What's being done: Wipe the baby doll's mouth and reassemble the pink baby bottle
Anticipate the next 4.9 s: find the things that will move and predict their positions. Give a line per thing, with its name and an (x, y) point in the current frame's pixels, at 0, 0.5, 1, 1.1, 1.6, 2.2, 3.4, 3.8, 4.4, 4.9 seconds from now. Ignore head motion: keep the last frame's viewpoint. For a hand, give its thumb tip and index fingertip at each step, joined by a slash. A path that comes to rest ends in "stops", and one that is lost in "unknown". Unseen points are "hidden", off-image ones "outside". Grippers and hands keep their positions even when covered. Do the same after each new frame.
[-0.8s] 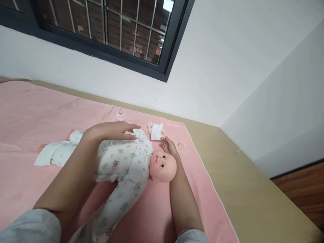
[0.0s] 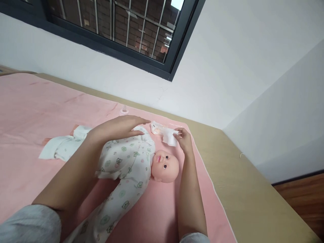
white wipe: (170, 137) (156, 139) (155, 141) (154, 142) (147, 145) (155, 147) (155, 155) (158, 161) (161, 152) (160, 154)
left hand: (143, 132)/(149, 122) (154, 142)/(157, 125) (153, 147)/(153, 146) (154, 147)/(154, 146) (159, 142)/(155, 141) (145, 145)/(149, 150) (148, 154)/(149, 159) (150, 157)/(155, 166) (153, 150)/(160, 158) (151, 151)/(160, 161)
right hand: (174, 134)/(175, 130) (161, 133)/(158, 127) (166, 131)/(169, 119) (166, 130)/(170, 118) (164, 129)/(168, 117) (172, 139)/(171, 134) (169, 143)/(165, 141) stops

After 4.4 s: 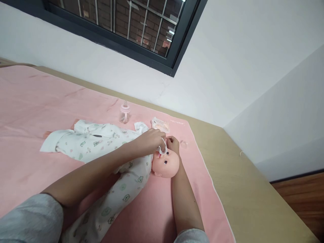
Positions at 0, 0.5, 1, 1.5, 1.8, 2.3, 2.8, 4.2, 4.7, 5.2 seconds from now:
white wipe: (163, 148) (162, 149) (160, 156) (159, 142) (157, 145) (157, 148) (160, 156) (163, 148) (157, 138) (152, 127)
left hand: (154, 145)/(161, 154) (152, 146)/(160, 156) (149, 150)/(158, 164) (149, 140)/(159, 148) (146, 141)/(157, 152) (147, 145)/(156, 157) (148, 148)/(156, 161) (149, 146)/(154, 153) unknown

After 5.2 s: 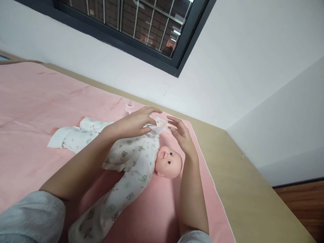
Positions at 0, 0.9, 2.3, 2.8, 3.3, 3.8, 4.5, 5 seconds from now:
white wipe: (157, 127) (155, 135) (165, 120) (168, 124) (170, 114) (166, 123) (168, 113) (164, 122)
left hand: (149, 127)/(154, 131) (134, 127)/(142, 127) (120, 119)/(125, 115) (121, 121)/(127, 114) (120, 120)/(127, 113) (123, 122)/(128, 113) stops
right hand: (170, 127)/(168, 119) (161, 128)/(163, 118) (172, 122)/(172, 120) (173, 122)/(174, 120) (172, 112)/(173, 107) (172, 122)/(172, 121) (170, 112)/(172, 105) (169, 123)/(170, 119)

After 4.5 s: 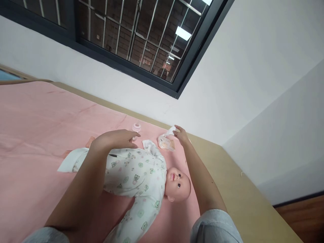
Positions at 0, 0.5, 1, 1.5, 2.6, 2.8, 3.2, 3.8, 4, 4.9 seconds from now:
white wipe: (171, 132) (167, 140) (169, 142) stops
pink baby bottle: (136, 130) (136, 130) (136, 130) (136, 130) (135, 131) (135, 130) (136, 132) (151, 136) (157, 144) (164, 155)
clear bottle cap: hidden hidden (190, 164) (190, 164) (190, 163) (190, 163) (190, 163) (197, 152) (197, 146) (179, 150)
left hand: (135, 145)/(139, 136) (137, 146)/(139, 136) (133, 143)/(135, 135) (134, 129)/(129, 115) (138, 134)/(136, 125) (139, 133)/(137, 125) (140, 134)/(138, 124) (150, 142)/(155, 129) (156, 151)/(164, 136) (164, 161)/(165, 132)
right hand: (173, 131)/(174, 125) (172, 142)/(172, 138) (182, 145)/(182, 142) (197, 162)/(196, 156) (187, 164)/(194, 160) (187, 165)/(194, 160) (187, 165)/(194, 160) (191, 151)/(197, 147) (191, 147)/(199, 138) (171, 166)/(179, 139)

